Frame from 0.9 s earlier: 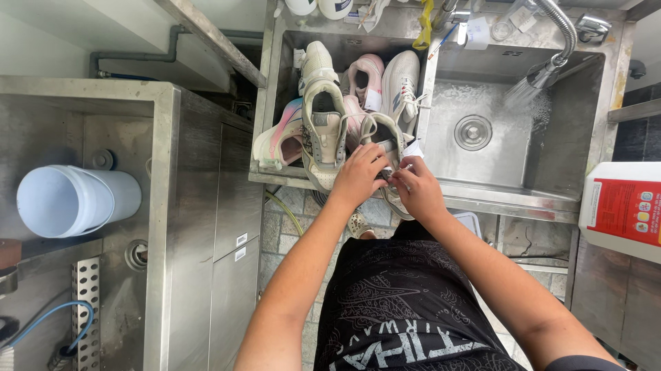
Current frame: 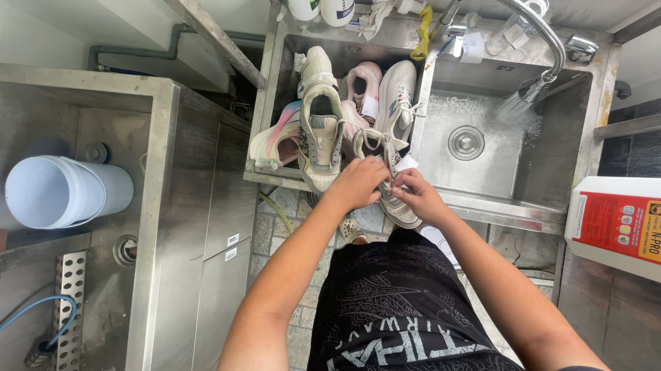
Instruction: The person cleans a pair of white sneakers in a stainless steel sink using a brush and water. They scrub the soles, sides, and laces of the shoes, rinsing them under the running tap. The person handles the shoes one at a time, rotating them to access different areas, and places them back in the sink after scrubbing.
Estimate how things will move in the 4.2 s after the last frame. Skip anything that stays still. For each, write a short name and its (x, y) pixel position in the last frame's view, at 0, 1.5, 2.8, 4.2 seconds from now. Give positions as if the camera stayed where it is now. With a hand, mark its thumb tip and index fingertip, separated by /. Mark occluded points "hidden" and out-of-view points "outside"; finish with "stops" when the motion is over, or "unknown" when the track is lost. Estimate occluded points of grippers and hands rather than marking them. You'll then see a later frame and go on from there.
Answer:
white and grey sneaker: (387, 177) (382, 167) (371, 145) (367, 141)
white shoelace: (388, 187) (382, 182) (346, 199) (362, 157)
left hand: (380, 192)/(384, 181) (384, 189)/(373, 189) (327, 233)/(324, 239) (344, 164)/(336, 152)
right hand: (393, 193)/(394, 192) (376, 197)/(391, 177) (367, 175)/(394, 130) (384, 87)/(369, 62)

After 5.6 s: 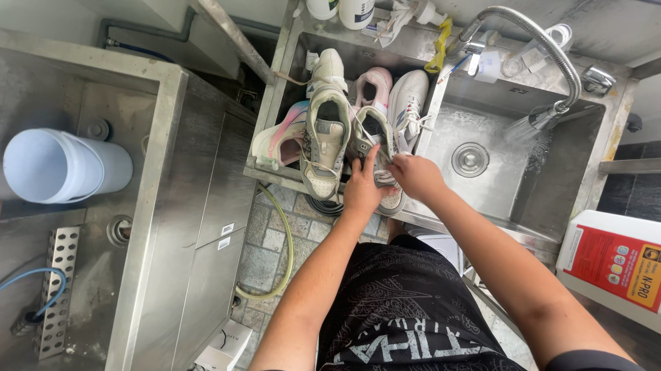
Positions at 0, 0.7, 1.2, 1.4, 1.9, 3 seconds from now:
white shoelace: (385, 165) (392, 189) (395, 175) (395, 175) (392, 174) (402, 167)
right hand: (389, 170)/(397, 170) (408, 208)/(411, 213) (431, 161)/(423, 159) (429, 159)/(425, 148) (402, 176)/(384, 163) (453, 145)/(433, 135)

